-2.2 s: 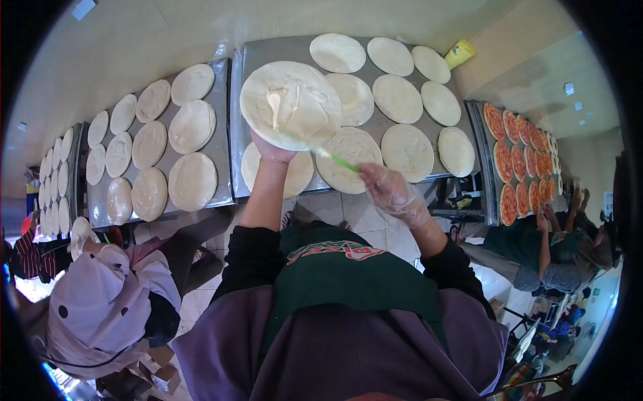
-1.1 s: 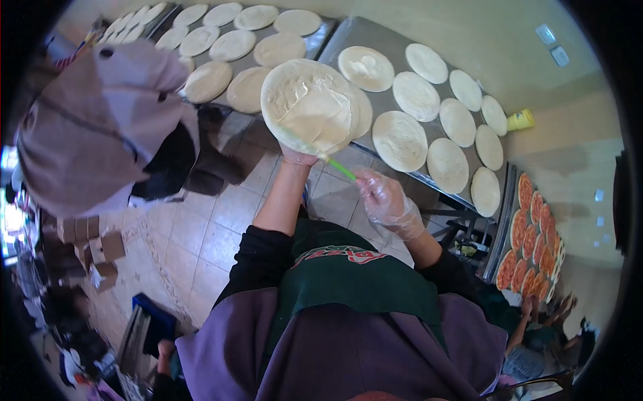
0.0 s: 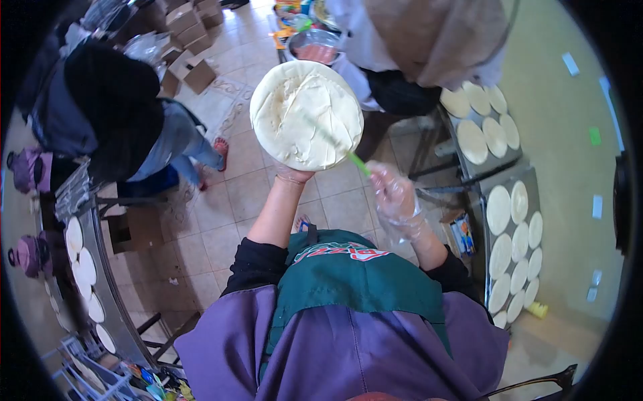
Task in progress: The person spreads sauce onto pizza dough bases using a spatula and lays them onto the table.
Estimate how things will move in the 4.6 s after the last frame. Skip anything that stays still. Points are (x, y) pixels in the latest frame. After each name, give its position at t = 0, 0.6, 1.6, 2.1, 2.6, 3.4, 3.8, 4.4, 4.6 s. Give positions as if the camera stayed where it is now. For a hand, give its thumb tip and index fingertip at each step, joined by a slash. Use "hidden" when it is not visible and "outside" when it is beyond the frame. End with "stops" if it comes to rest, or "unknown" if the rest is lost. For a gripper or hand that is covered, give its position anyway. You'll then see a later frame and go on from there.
pizza dough base with white sauce: (306, 115) (212, 62) outside outside outside outside stops
green spatula: (340, 146) (250, 62) (220, 6) outside outside outside outside outside outside
left hand: (274, 123)/(304, 105) (185, 77)/(207, 57) outside unknown
right hand: (372, 180)/(372, 171) (283, 79)/(280, 70) (239, 7)/(241, 6) outside outside outside outside outside outside

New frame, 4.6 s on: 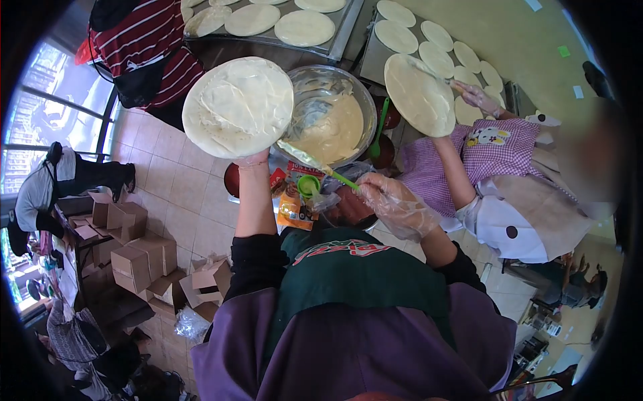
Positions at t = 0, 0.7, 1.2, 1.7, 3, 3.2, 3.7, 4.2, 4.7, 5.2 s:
pizza dough base with white sauce: (238, 107) hidden hidden hidden (296, 132) (292, 137) (317, 151) (312, 147) (318, 154) (301, 149)
green spatula: (320, 166) (319, 150) (300, 135) (306, 153) (297, 154) (310, 181) (319, 161) (330, 155) (326, 158) (335, 181)
right hand: (364, 187)/(362, 190) (348, 177)/(345, 176) (318, 141)/(319, 140) (313, 157)/(316, 157) (346, 177)/(340, 168) (362, 188)/(354, 179) (375, 168)/(366, 161) (378, 174)/(370, 165) (377, 175)/(367, 168) (382, 192)/(376, 188)

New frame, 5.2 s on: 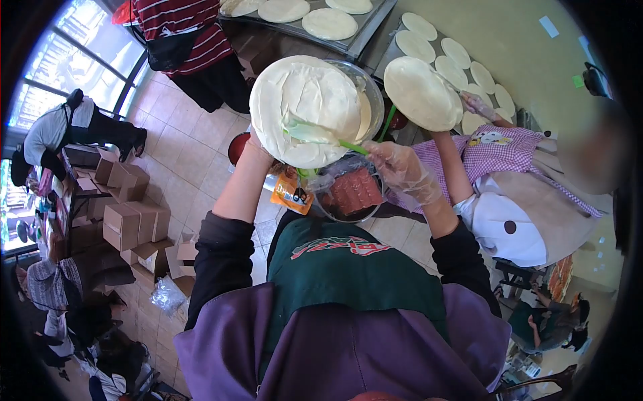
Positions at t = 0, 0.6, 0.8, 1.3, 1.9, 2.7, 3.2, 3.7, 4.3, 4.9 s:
pizza dough base with white sauce: (304, 111) (288, 108) (281, 107) (307, 121) (305, 120) (316, 118) (326, 122) stops
green spatula: (331, 139) (328, 167) (332, 145) (335, 98) (354, 105) (346, 109) (331, 106) (337, 105) (344, 113) (328, 134)
left hand: (269, 93)/(292, 82) (250, 97)/(273, 81) (254, 98)/(277, 81) (280, 111)/(303, 95) (287, 114)/(308, 100) (296, 115)/(314, 104) (298, 114)/(314, 103) unknown
right hand: (375, 158)/(369, 151) (373, 172)/(365, 165) (373, 165)/(367, 159) (360, 129)/(360, 122) (376, 136)/(376, 132) (366, 140)/(364, 133) (363, 144)/(358, 131) (368, 141)/(365, 131) (371, 146)/(368, 138) (372, 152)/(367, 145)

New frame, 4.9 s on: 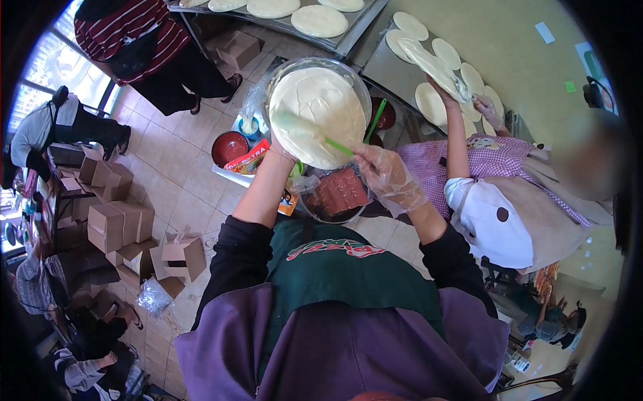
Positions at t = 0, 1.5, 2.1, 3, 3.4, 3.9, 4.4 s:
pizza dough base with white sauce: (316, 117) (304, 111) (282, 104) (260, 107) (264, 103) (265, 90) (250, 74)
green spatula: (318, 135) (348, 119) (362, 126) (353, 143) (336, 163) (323, 157) (330, 132)
left hand: (280, 105)/(303, 94) (264, 94)/(288, 85) (245, 98)/(271, 83) (222, 102)/(249, 84) (226, 99)/(249, 81) (224, 86)/(247, 69) (209, 74)/(236, 53)
right hand: (362, 155)/(358, 148) (387, 146)/(382, 141) (395, 157)/(392, 152) (394, 170)/(390, 167) (383, 176)/(379, 172) (374, 175)/(370, 171) (380, 164)/(377, 158)

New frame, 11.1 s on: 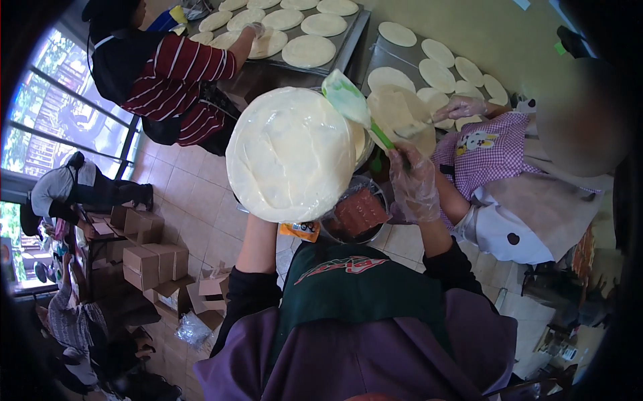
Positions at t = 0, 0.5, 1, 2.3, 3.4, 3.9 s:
pizza dough base with white sauce: hidden hidden (335, 191) (329, 209) (512, 325) (543, 279)
green spatula: (366, 120) (379, 133) (338, 183) (334, 266) (482, 365) (533, 330)
right hand: (393, 151)/(396, 146) (404, 170)/(397, 174) (383, 202)/(379, 196) (362, 297)/(363, 294) (465, 384)/(463, 382) (521, 344)/(519, 341)

